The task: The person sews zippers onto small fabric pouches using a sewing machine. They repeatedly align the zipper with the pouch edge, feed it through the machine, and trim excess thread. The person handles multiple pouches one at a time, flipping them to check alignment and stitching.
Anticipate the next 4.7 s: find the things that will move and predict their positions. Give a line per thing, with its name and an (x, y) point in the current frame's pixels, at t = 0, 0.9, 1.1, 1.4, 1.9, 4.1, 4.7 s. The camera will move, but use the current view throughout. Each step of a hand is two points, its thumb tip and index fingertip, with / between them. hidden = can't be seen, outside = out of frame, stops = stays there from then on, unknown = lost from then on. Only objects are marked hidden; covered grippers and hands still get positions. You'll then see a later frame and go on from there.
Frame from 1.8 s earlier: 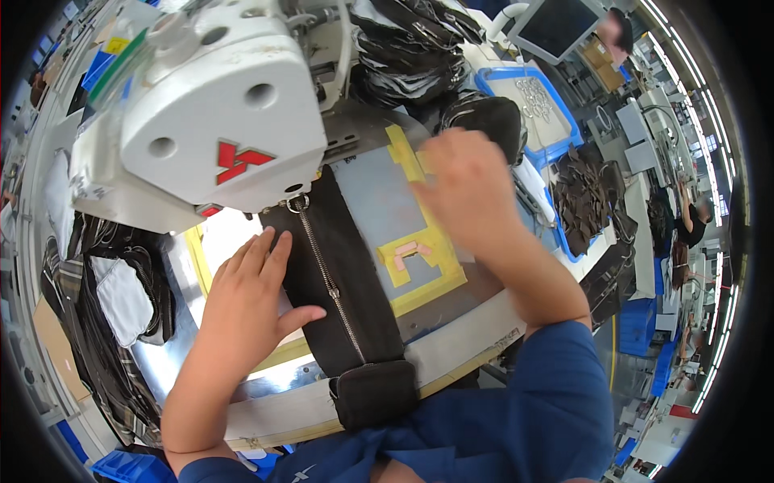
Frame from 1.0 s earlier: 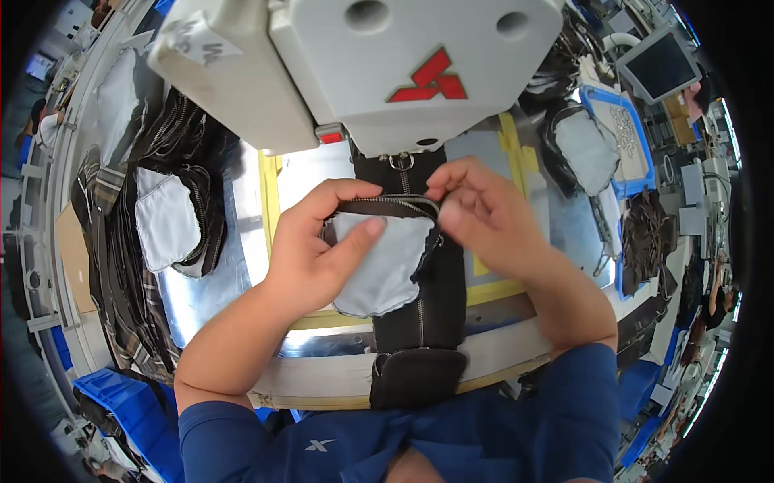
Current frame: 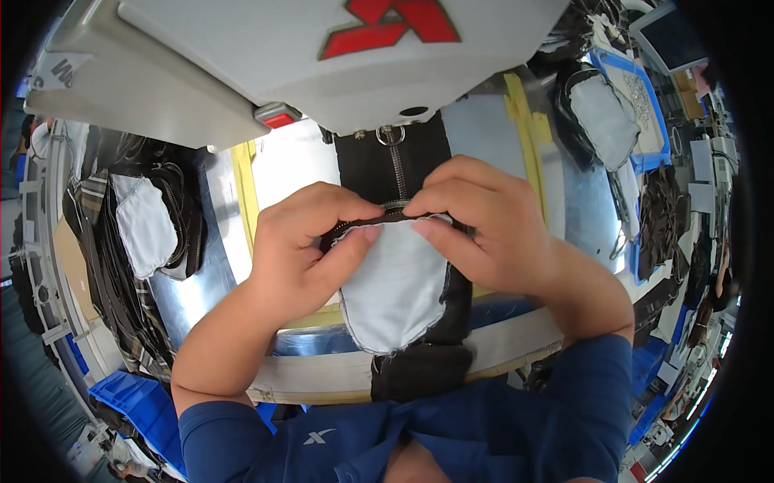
small zippered pouch with white lining: (394, 275) (393, 281) (391, 281) (392, 280) (394, 279) (424, 174) (429, 183)
left hand: (367, 234)/(373, 215) (378, 238)/(378, 225) (375, 236)/(375, 224) (378, 235)/(377, 225) (378, 227)/(372, 218) (371, 136)/(363, 104) (368, 144)/(361, 117)
right hand: (421, 227)/(415, 212) (415, 232)/(413, 217) (408, 227)/(407, 216) (405, 225)/(409, 218) (411, 218)/(416, 212) (447, 130)/(431, 97) (457, 131)/(440, 110)

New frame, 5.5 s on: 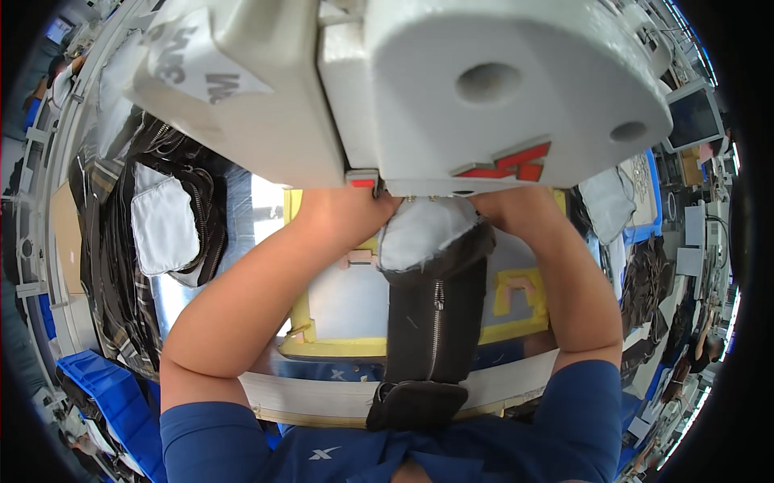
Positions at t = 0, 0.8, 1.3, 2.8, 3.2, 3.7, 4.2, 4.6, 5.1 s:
dark zipper panel with end pocket: (438, 308) (438, 308) (438, 308) (438, 308) (438, 308) (438, 308) (437, 318) (475, 302) (557, 389)
small zippered pouch with white lining: (432, 237) (436, 241) (438, 235) (410, 229) (412, 228) (424, 228) (434, 231) (594, 217) (638, 383)
left hand: (394, 188)/(395, 160) (383, 306)/(428, 241) (395, 298)/(479, 259) (374, 290)/(425, 268) (376, 292)/(440, 270) (411, 315)/(461, 278) (372, 430)/(398, 425) (361, 431)/(379, 427) (439, 440)/(458, 444)
right hand: (460, 175)/(451, 152) (464, 182)/(460, 172) (453, 173)/(458, 174) (428, 185)/(427, 157) (450, 177)/(451, 168) (459, 181)/(461, 174) (469, 307)/(481, 289) (649, 288)/(644, 286) (654, 399)/(658, 395)

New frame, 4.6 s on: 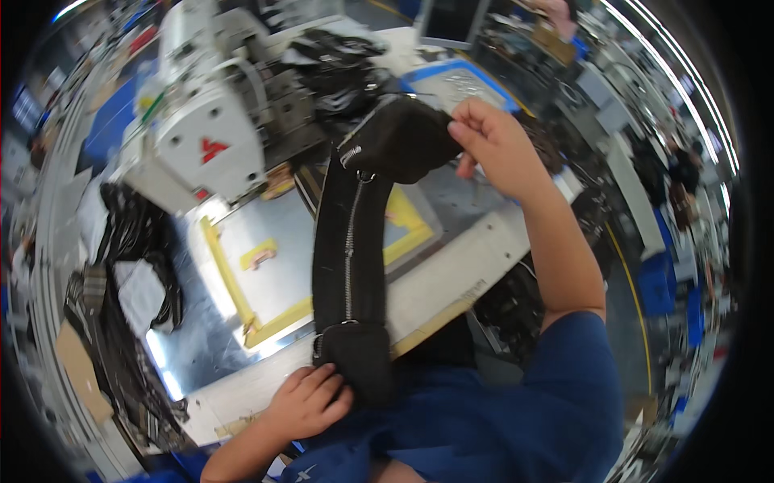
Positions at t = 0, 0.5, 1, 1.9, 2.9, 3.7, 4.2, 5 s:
dark zipper panel with end pocket: (350, 250) (522, 286) (560, 268) hidden hidden hidden hidden hidden
small zippered pouch with white lining: (402, 139) (604, 224) (596, 197) hidden hidden hidden hidden hidden
dark zipper panel with plaid lining: hidden hidden hidden (101, 334) (332, 268) (304, 248) (296, 257) (297, 256)
left hand: (337, 401)/(347, 389) (395, 371)/(413, 366) (442, 357)/(457, 333) (110, 346)/(104, 349) (270, 261)/(283, 250) (311, 284)/(305, 269) (283, 286)/(262, 262) (285, 308)/(302, 302)
right hand: (447, 135)/(452, 140) (631, 219)/(633, 214) (628, 239)/(627, 239) (405, 241)/(408, 242) (339, 316)/(310, 282) (303, 236)/(280, 201) (296, 267)/(281, 241) (289, 275)/(275, 238)

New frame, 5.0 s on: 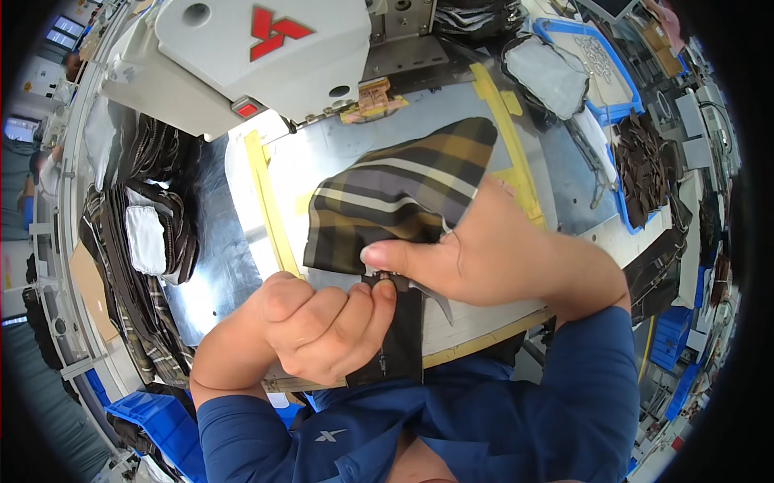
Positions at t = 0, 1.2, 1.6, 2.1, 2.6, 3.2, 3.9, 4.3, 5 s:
dark zipper panel with plaid lining: (387, 229) (362, 269) (363, 261) (367, 274) (365, 262) (361, 254) (374, 251) (390, 308) (417, 239)
left hand: (349, 291)/(380, 296) (366, 319)/(384, 344) (352, 309)/(358, 320) (338, 355)/(315, 305) (324, 296)/(335, 296) (353, 309)/(335, 328) (369, 319)/(369, 309) (367, 286)/(359, 263) (408, 217)/(382, 139)
right hand: (373, 263)/(362, 200) (415, 282)/(400, 276) (418, 300)/(392, 284) (416, 300)/(403, 292) (411, 301)/(401, 292) (413, 320)/(407, 312) (415, 309)/(406, 318) (403, 285)/(397, 268) (394, 126)/(410, 122)

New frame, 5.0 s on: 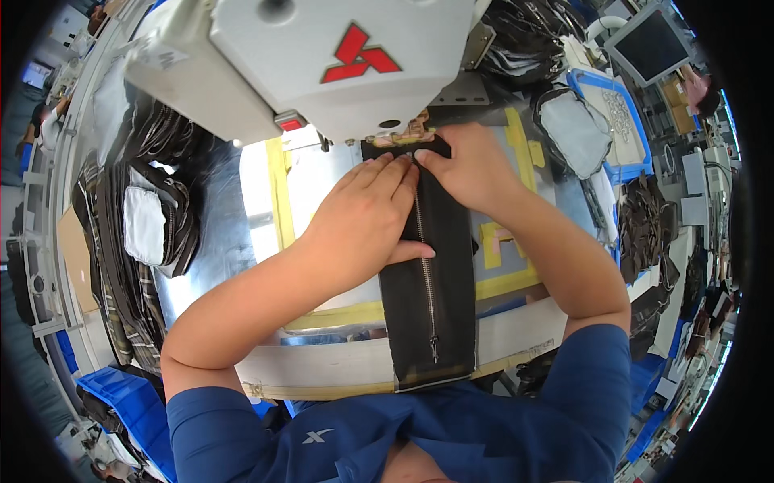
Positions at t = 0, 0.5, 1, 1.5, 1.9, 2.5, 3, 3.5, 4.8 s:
small dark fabric tab: hidden hidden hidden hidden hidden hidden (625, 228) (503, 134) (411, 156)
left hand: (421, 248)/(412, 168) (417, 257)/(410, 172) (415, 258)/(410, 176) (409, 260)/(408, 175) (399, 247)/(400, 168) (397, 240)/(404, 164) (405, 241)/(406, 166) (422, 267)/(430, 207) (428, 288)/(433, 210)
right hand: (424, 156)/(438, 153) (430, 161)/(450, 164) (422, 211)/(423, 178) (423, 216)/(434, 175) (546, 172)/(554, 170) (622, 233)/(624, 222) (628, 227)/(631, 220) (520, 139)/(521, 130) (431, 183)/(428, 170)

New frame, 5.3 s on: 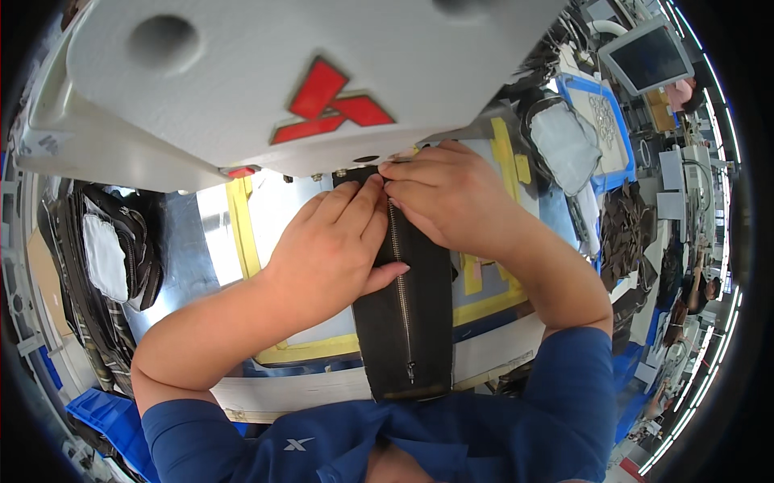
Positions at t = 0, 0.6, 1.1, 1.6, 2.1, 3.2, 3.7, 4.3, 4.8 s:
dark zipper panel with plaid lining: (404, 290) (403, 288) (403, 293) (376, 294) (373, 292) (404, 289) stops
small dark fabric tab: (382, 173) (384, 177) (384, 174) (359, 174) (355, 176) hidden hidden hidden (389, 187)
small metal D-ring: hidden hidden hidden hidden hidden hidden (587, 121) (526, 82) (388, 189)
left hand: (391, 268)/(379, 195) (381, 272)/(376, 196) (394, 278)/(371, 190) (384, 268)/(346, 193) (376, 269)/(341, 192) (377, 268)/(368, 187) (379, 273)/(380, 201) (392, 274)/(394, 213) (393, 273)/(384, 197)
right hand: (407, 205)/(399, 190) (406, 218)/(402, 201) (416, 204)/(400, 189) (395, 195)/(373, 181) (394, 199)/(378, 190) (413, 211)/(401, 194) (588, 123)/(587, 120) (548, 108)/(530, 85) (403, 185)/(397, 179)

